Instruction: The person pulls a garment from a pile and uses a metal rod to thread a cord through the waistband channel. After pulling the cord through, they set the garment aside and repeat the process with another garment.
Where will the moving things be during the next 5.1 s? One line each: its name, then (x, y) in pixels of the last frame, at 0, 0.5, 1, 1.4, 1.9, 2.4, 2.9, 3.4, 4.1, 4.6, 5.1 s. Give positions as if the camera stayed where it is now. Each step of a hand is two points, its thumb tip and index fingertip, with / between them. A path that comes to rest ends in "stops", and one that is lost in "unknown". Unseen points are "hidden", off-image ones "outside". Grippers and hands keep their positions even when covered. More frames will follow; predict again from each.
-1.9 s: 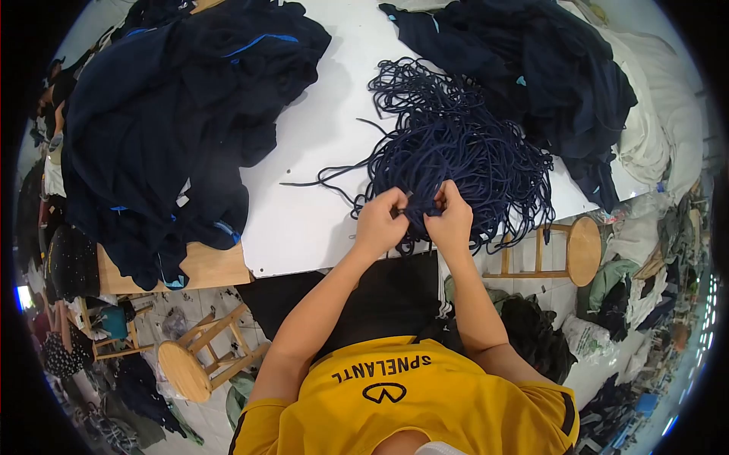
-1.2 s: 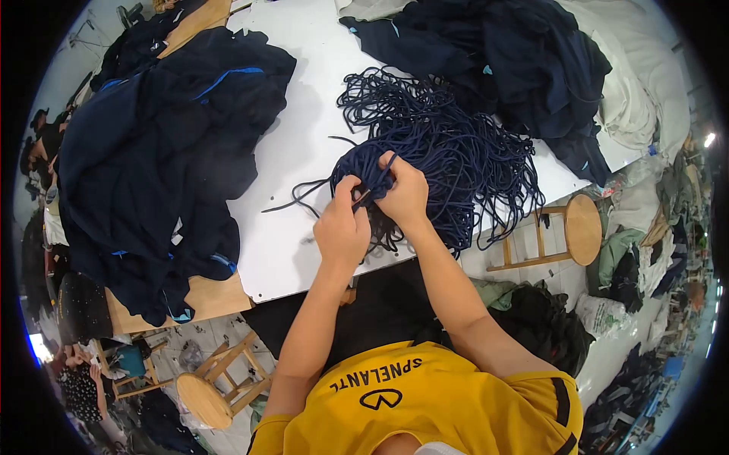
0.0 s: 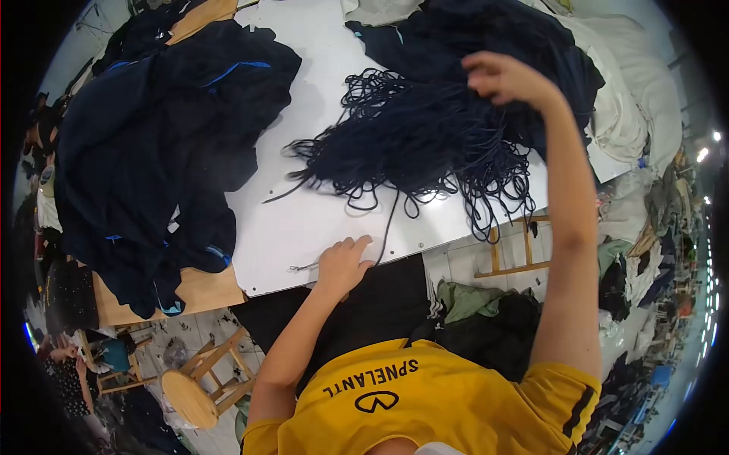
thin metal threading rod: (308, 266) (327, 240) (254, 180) (210, 269) (214, 272) (234, 291) (289, 192) (424, 149) (376, 171) (371, 138) (342, 132)
navy shorts with blue trim: (171, 114) (171, 114) (171, 114) (171, 114) (171, 114) (171, 114) (171, 114) (158, 116) (338, 226) (361, 254) (357, 240)
single navy drawstring cord: (472, 80) (598, 25) (445, 123) (265, 270) (271, 269) (263, 243) (342, 262) (425, 226) (410, 235) (437, 237) (414, 227)
left hand: (371, 260)/(366, 242) (381, 231)/(375, 231) (195, 190)/(218, 144) (167, 300)/(160, 281) (179, 295)/(160, 280) (206, 303)/(188, 282) (131, 251)/(117, 227) (126, 188)/(121, 179) (297, 265)/(287, 258) (228, 292)/(248, 276) (254, 265)/(260, 224)
right hand: (474, 90)/(464, 66) (608, 27)/(601, 19) unknown

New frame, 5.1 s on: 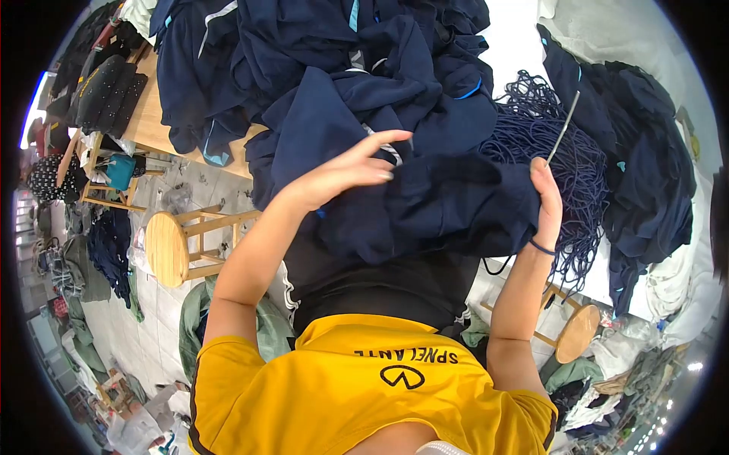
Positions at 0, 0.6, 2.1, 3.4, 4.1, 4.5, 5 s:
thin metal threading rod: (562, 132) (596, 139) (455, 275) hidden hidden hidden hidden
navy shorts with blue trim: (433, 207) (470, 222) (430, 223) (446, 239) (457, 238) (453, 237) (421, 221)
single navy drawstring cord: (540, 247) (559, 271) hidden hidden hidden hidden hidden
left hand: (385, 176)/(406, 139) (450, 227)/(442, 206) (430, 282)/(445, 267) (382, 282)/(403, 253) (425, 280)/(419, 268) (418, 252)/(429, 236) (327, 171)/(341, 154)
right hand: (531, 171)/(537, 173) (552, 181)/(564, 190) (435, 310)/(430, 216) (477, 269)/(527, 258) (497, 258)/(511, 196) (485, 230)/(482, 163) (507, 238)/(517, 251)

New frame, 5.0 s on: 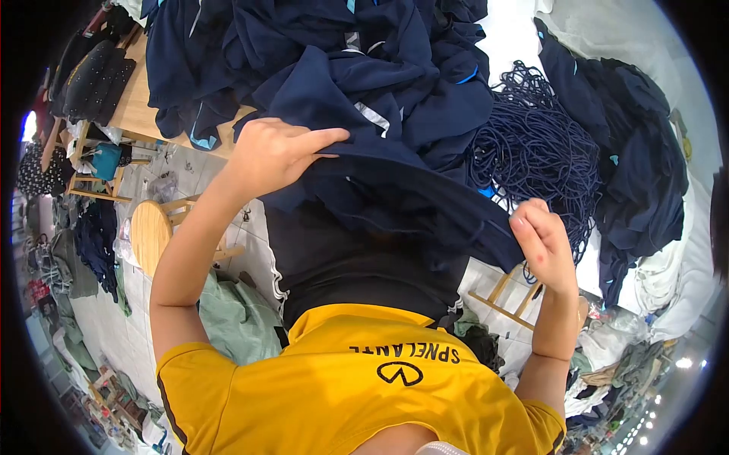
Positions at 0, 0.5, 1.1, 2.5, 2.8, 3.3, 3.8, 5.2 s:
navy shorts with blue trim: (416, 205) (489, 238) (490, 215) (490, 229) (372, 127) (521, 244) (519, 237) (500, 252)
left hand: (321, 150)/(336, 131) (459, 235)/(451, 213) (468, 190)/(458, 186) (458, 188)/(462, 178) (254, 26)/outside (493, 222)/(484, 201) (454, 246)/(457, 241) (460, 252)/(455, 233)
right hand: (508, 222)/(517, 235) (540, 233)/(547, 223) (512, 220)/(540, 139) (492, 241)/(504, 186) (472, 258)/(487, 207) (615, 225)/(611, 219) (621, 219)/(619, 218) (584, 235)/(580, 231)

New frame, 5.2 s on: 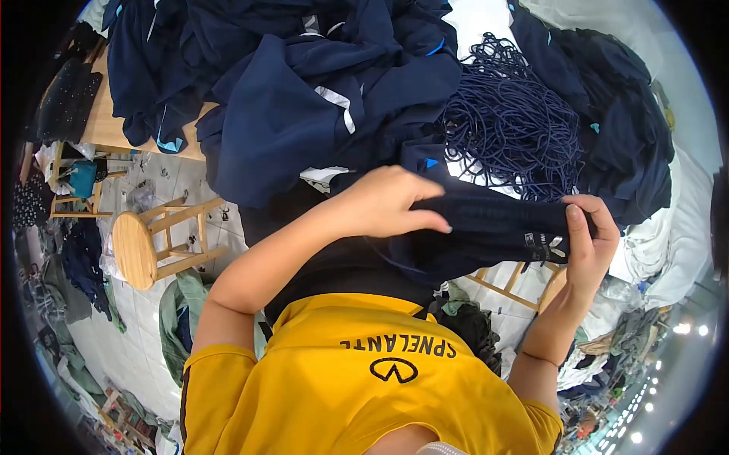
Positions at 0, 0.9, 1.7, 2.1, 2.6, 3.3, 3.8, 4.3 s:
navy shorts with blue trim: (478, 227) (371, 122) hidden (382, 113) (393, 139) (403, 118) (391, 125) (387, 131)
single navy drawstring cord: (393, 262) hidden hidden hidden (350, 60) (366, 73) stops
left hand: (435, 231)/(429, 211) (241, 95)/(267, 57) unknown
right hand: (570, 204)/(565, 199) (490, 293)/(526, 217) (451, 134)/(513, 33) (575, 206)/(576, 154) (516, 235)/(520, 228) (558, 262)/(570, 272) (497, 276)/(515, 251) (476, 277)/(509, 202)

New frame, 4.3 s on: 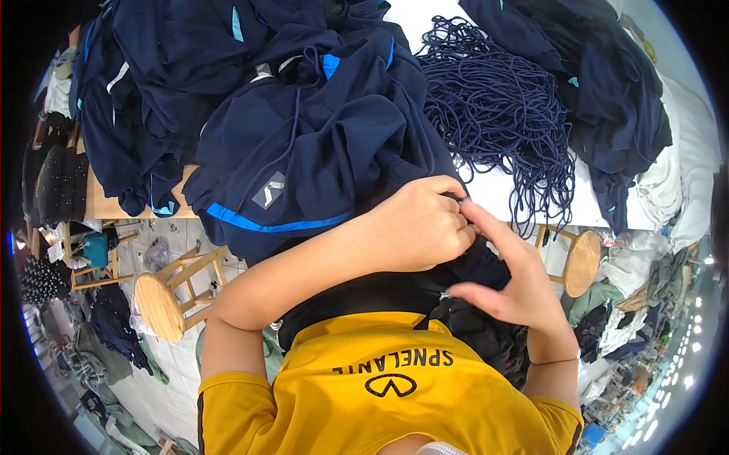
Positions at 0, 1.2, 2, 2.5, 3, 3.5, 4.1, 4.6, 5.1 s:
thin metal threading rod: hidden hidden (343, 151) (109, 202) (78, 228) (90, 255) (138, 207) (173, 200) hidden
navy shorts with blue trim: (336, 159) (348, 169) (276, 174) (308, 147) (323, 146) (276, 172) stops
single navy drawstring cord: (296, 117) (299, 128) (281, 129) (170, 158) (158, 171) (156, 202) (217, 179) (262, 164) hidden
left hand: (458, 244)/(455, 233) (414, 196)/(414, 216) (368, 161)/(391, 116) (63, 245)/(72, 222) (47, 262)/(51, 251) (55, 294)/(58, 277) (90, 247)/(99, 232) (109, 250)/(123, 225) (160, 242)/(159, 225)
right hand: (455, 286)/(470, 203) (495, 236)/(509, 244) (428, 196)/(456, 186) (494, 89)/(524, 32) (538, 83)/(555, 60) (254, 180)/(255, 162) (307, 160)/(291, 126) (258, 185)/(265, 189) (370, 173)/(371, 120)

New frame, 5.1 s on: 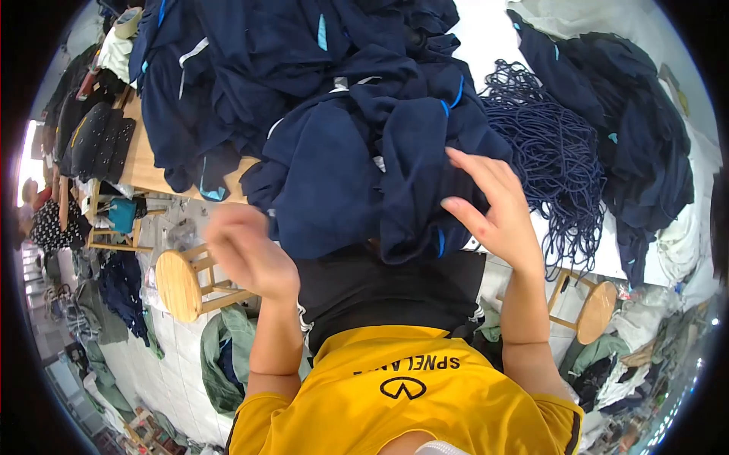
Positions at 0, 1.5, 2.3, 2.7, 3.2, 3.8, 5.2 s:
thin metal threading rod: hidden hidden (265, 249) (326, 249) (371, 248) (367, 270) (324, 219)
navy shorts with blue trim: (382, 182) (320, 229) (623, 100) stops
single navy drawstring cord: hidden hidden (557, 149) (490, 241) (409, 201) (469, 213) (457, 214)
left hand: (247, 226)/(244, 208) (274, 341)/(173, 273) (270, 239)/(274, 220) (399, 247)/(433, 242) (328, 185)/(370, 185) (378, 200)/(401, 199) (248, 183)/(271, 173)
right hand: (448, 202)/(457, 157) (418, 143)/(395, 115) (557, 147)/(560, 150) (367, 357)/(359, 351) (435, 224)/(437, 216) (405, 226)/(403, 215) (405, 229)/(415, 248)

